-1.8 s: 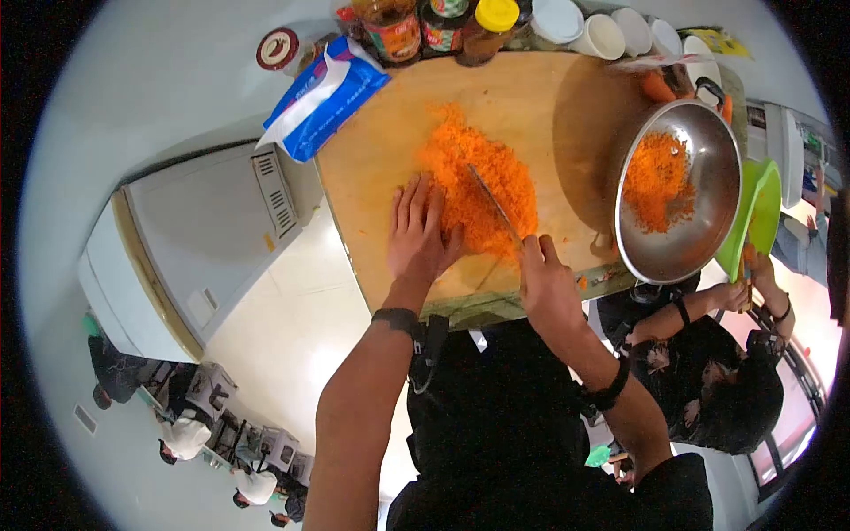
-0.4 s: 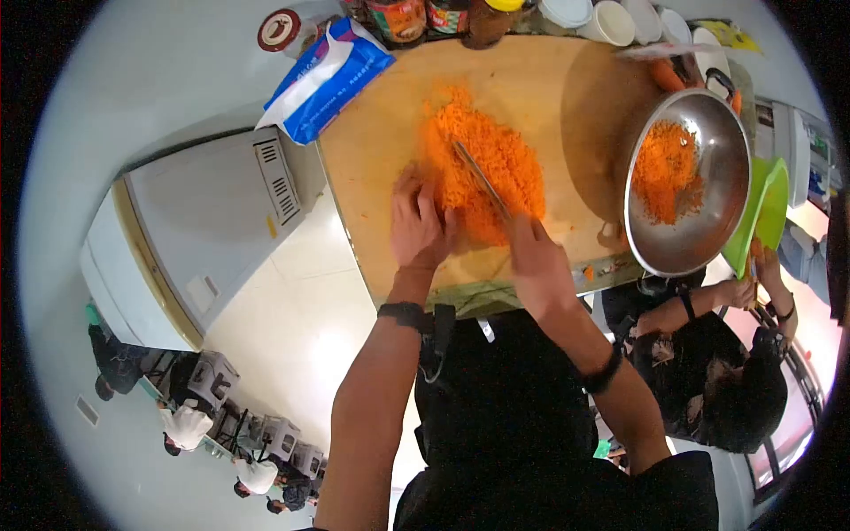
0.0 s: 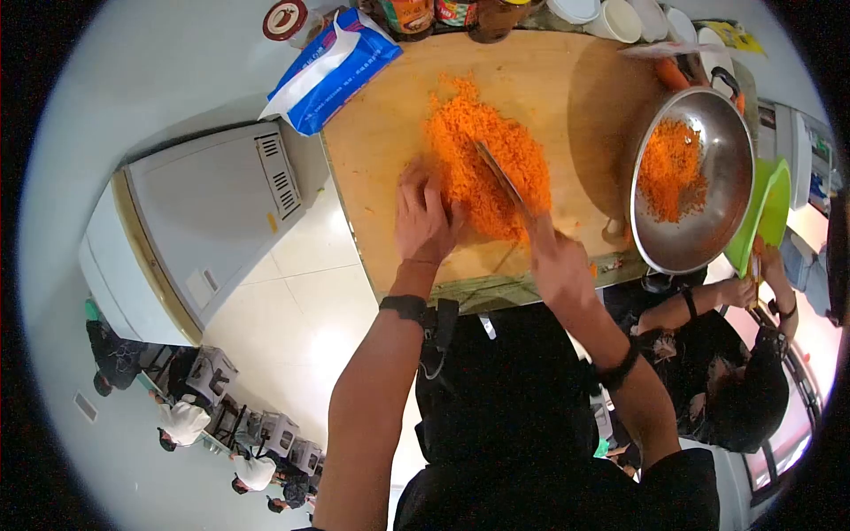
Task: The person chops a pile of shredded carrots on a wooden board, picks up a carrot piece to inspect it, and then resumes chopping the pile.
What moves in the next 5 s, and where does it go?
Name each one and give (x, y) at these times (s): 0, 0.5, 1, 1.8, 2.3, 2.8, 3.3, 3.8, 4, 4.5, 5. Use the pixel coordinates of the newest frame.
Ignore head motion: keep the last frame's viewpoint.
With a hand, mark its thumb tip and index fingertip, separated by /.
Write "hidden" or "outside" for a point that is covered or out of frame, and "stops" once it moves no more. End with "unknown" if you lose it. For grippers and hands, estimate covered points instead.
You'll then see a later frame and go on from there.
cleaver: (503, 181) (524, 189) (506, 162) (500, 152) (533, 154) (543, 153) (522, 149) (485, 133) (494, 148) (506, 184) (477, 182)
left hand: (453, 202)/(434, 178) (452, 201)/(433, 173) (455, 202)/(437, 173) (455, 202)/(436, 172) (455, 201)/(436, 172) (451, 201)/(436, 171) (453, 201)/(435, 170) (455, 201)/(436, 172) (453, 200)/(434, 172) (448, 203)/(432, 173) (436, 206)/(423, 174)
right hand: (539, 244)/(542, 221) (546, 237)/(555, 223) (538, 223)/(542, 200) (538, 211)/(542, 191) (560, 205)/(568, 188) (564, 201)/(573, 191) (541, 200)/(553, 197) (510, 190)/(521, 184) (513, 201)/(523, 195) (522, 235)/(528, 229) (505, 233)/(513, 227)

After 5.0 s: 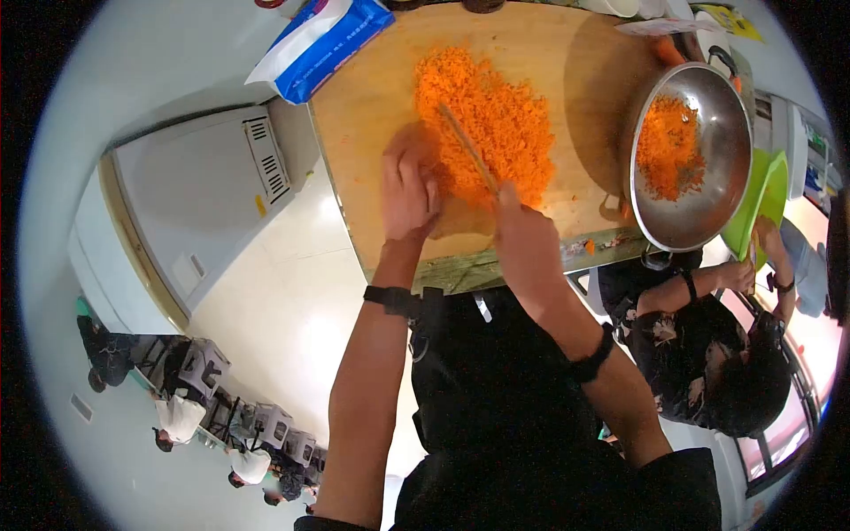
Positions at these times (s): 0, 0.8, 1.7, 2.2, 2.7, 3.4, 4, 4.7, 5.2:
cleaver: (470, 150) (471, 153) (452, 155) (459, 149) (475, 138) (454, 126) (495, 166) (491, 143) (501, 116)
left hand: (427, 177)/(414, 143) (402, 179)/(386, 151) (403, 177)/(385, 161) (403, 179)/(386, 161) (408, 177)/(387, 159) (410, 178)/(390, 162) (417, 179)/(387, 156) stops
right hand: (501, 203)/(509, 197) (489, 201)/(501, 194) (475, 203)/(485, 199) (488, 198)/(498, 193) (505, 192)/(514, 187) (488, 182)/(500, 178) (514, 213)/(526, 210) (519, 191)/(529, 180) (527, 171)/(532, 164)

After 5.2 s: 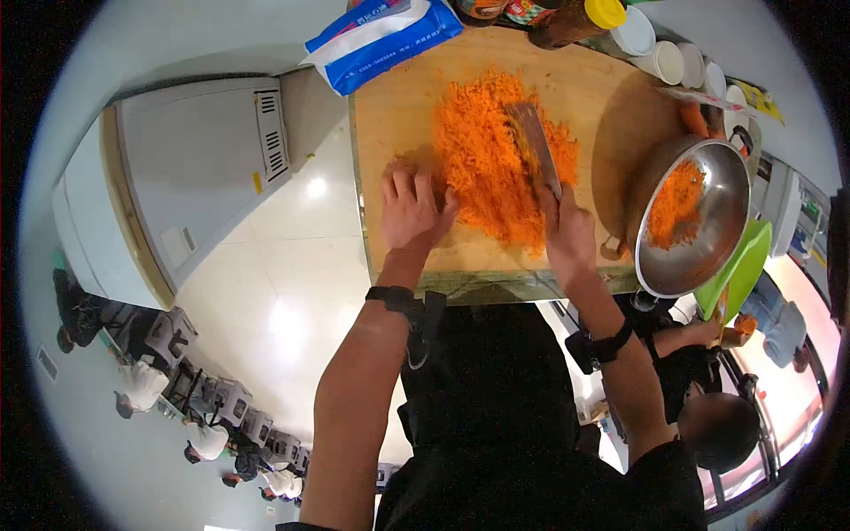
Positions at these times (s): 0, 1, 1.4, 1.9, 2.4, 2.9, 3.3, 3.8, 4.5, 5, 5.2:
cleaver: (535, 150) (525, 168) (531, 179) (553, 197) (531, 168) (516, 172) (495, 154) (474, 145) (443, 162) (550, 153) (593, 149)
pile of chopped carrot: (502, 159) (502, 159) (502, 159) (502, 159) (502, 159) (502, 159) (502, 159) (502, 159) (502, 159) (495, 159) (518, 167)
left hand: (447, 192)/(423, 169) (444, 191)/(424, 170) (446, 194)/(421, 172) (446, 195)/(425, 177) (443, 192)/(427, 172) (437, 192)/(427, 174) (433, 193)/(426, 178) (428, 190)/(423, 178) (421, 188)/(412, 175) (444, 143)/(424, 100) (491, 114)/(485, 73)
right hand: (549, 207)/(554, 200) (536, 217)/(544, 215) (544, 226)/(553, 220) (564, 254)/(569, 240) (542, 219)/(554, 218) (530, 234)/(536, 224) (510, 206)/(518, 203) (491, 203)/(501, 200) (462, 218)/(474, 211) (556, 210)/(560, 210) (591, 202)/(597, 197)

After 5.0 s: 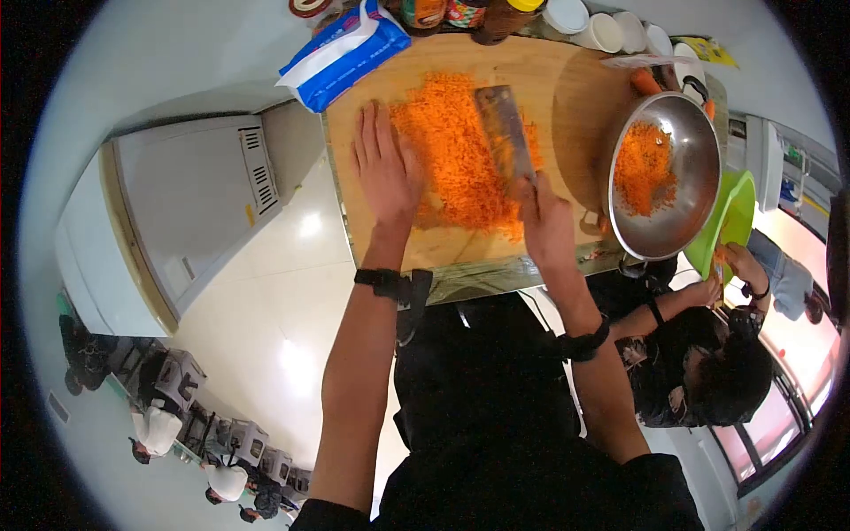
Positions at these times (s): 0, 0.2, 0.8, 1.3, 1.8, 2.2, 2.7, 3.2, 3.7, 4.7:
cleaver: (506, 135) (549, 127) (525, 108) (483, 132) (464, 112) (567, 146) (523, 146) (400, 236) (453, 187) (493, 199)
pile of chopped carrot: (460, 153) (483, 157) (475, 165) (470, 178) (483, 189) (476, 184) (465, 178) (472, 180) (482, 170) (472, 161)
small carrot piece: hidden hidden hidden hidden hidden hidden (395, 192) (339, 224) hidden hidden
left hand: (407, 142)/(385, 107) (446, 109)/(434, 74) (407, 196)/(390, 164) (402, 124)/(392, 86) (460, 171)/(466, 139) (415, 223)/(412, 191) (412, 220)/(407, 209) (330, 216)/(342, 215) (315, 262)/(326, 259) (327, 294)/(334, 289)
right hand: (521, 186)/(527, 187) (556, 176)/(562, 172) (550, 171)/(549, 142) (530, 182)/(521, 150) (513, 162)/(504, 126) (566, 208)/(573, 171) (514, 211)/(534, 178) (442, 268)/(439, 245) (468, 233)/(472, 224) (532, 220)/(527, 201)

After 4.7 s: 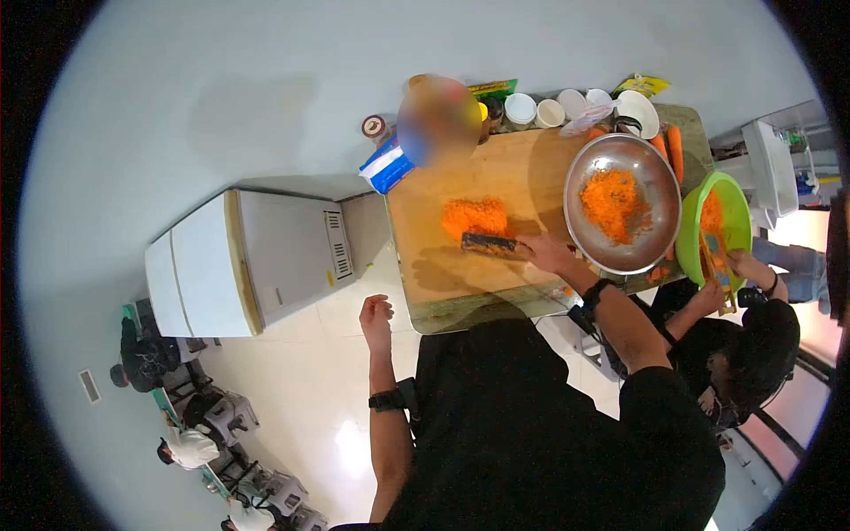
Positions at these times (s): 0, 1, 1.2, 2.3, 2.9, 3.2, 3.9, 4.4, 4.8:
cleaver: (490, 243) (514, 217) (522, 223) (502, 217) (497, 218) (493, 216) (492, 214) (495, 225) (494, 229)
left hand: (381, 301)/(386, 298) (405, 294)/(412, 289) (430, 275)/(430, 264) (433, 261)/(433, 253) (436, 261)/(436, 250) (441, 263)/(438, 253) (464, 250)/(472, 231) stops
right hand: (518, 254)/(516, 243) (531, 251)/(530, 239) (532, 252)/(535, 243) (511, 250)/(519, 251) (506, 251)/(514, 250) (505, 252)/(513, 250) (504, 250)/(510, 246) (504, 257)/(511, 254) (503, 261)/(510, 257)

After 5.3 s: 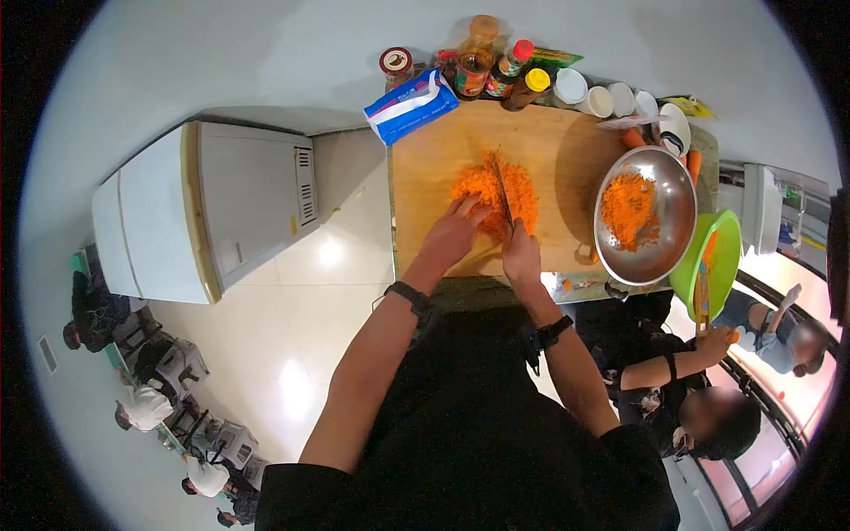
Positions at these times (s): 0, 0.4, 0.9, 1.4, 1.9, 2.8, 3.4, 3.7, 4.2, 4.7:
cleaver: (503, 192) (501, 186) (497, 194) (498, 203) (492, 192) (479, 187) (480, 182) (481, 188) (489, 189) (484, 194)
left hand: (472, 230)/(486, 210) (470, 229)/(481, 208) (463, 228)/(468, 210) (464, 220)/(460, 201) (465, 202)/(461, 197) (467, 207)/(465, 203) (465, 207)/(466, 200) (470, 207)/(470, 202) (462, 212)/(463, 205) (458, 220)/(456, 204)
right hand: (510, 233)/(515, 231) (508, 227)/(513, 227) (505, 233)/(512, 236) (504, 239)/(511, 243) (501, 231)/(508, 230) (489, 224)/(496, 227) stops

